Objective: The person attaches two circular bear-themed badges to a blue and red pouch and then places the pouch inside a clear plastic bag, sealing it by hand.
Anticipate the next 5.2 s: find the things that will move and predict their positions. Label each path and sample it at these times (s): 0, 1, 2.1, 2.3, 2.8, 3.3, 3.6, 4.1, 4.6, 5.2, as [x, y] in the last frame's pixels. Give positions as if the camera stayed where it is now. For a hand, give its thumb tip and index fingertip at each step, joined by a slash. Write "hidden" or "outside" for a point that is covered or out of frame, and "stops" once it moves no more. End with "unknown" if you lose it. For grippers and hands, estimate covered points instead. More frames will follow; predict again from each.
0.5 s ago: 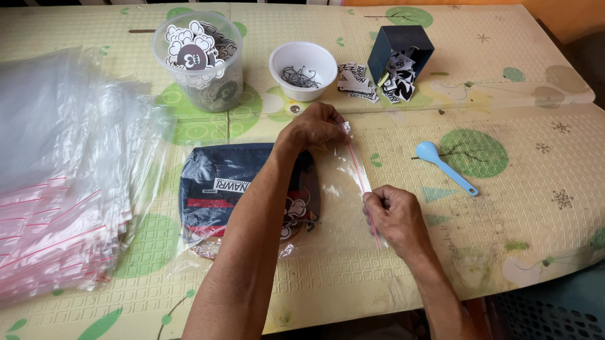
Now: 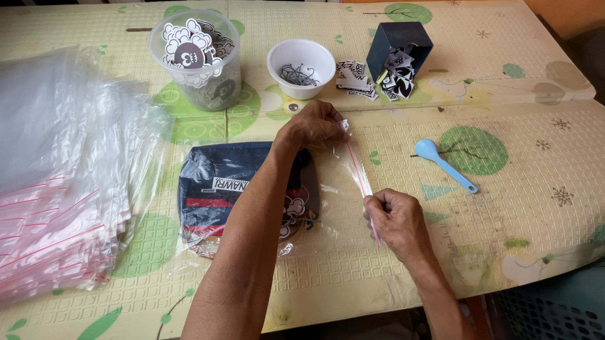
right hand: [367, 200]/[365, 213] [370, 211]/[369, 226] [366, 203]/[363, 217] [369, 202]/[365, 215] [372, 206]/[368, 221] [374, 211]/[373, 226] [375, 217]/[375, 231] [376, 224]/[373, 233] [379, 232]/[372, 233] [381, 237]/[376, 239]

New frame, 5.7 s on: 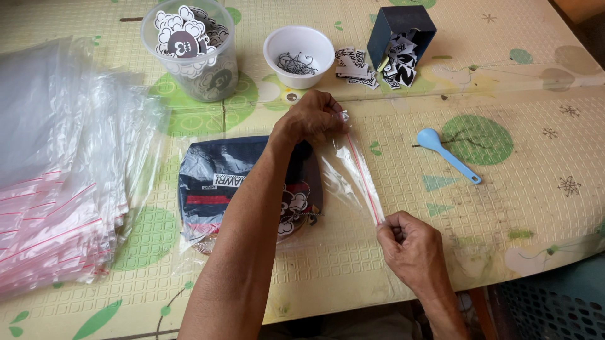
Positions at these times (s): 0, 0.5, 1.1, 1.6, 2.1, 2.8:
right hand: [383, 228]/[381, 235] [386, 240]/[379, 236] [373, 176]/[372, 194] [369, 193]/[368, 202] [367, 202]/[365, 212] [374, 225]/[372, 237]

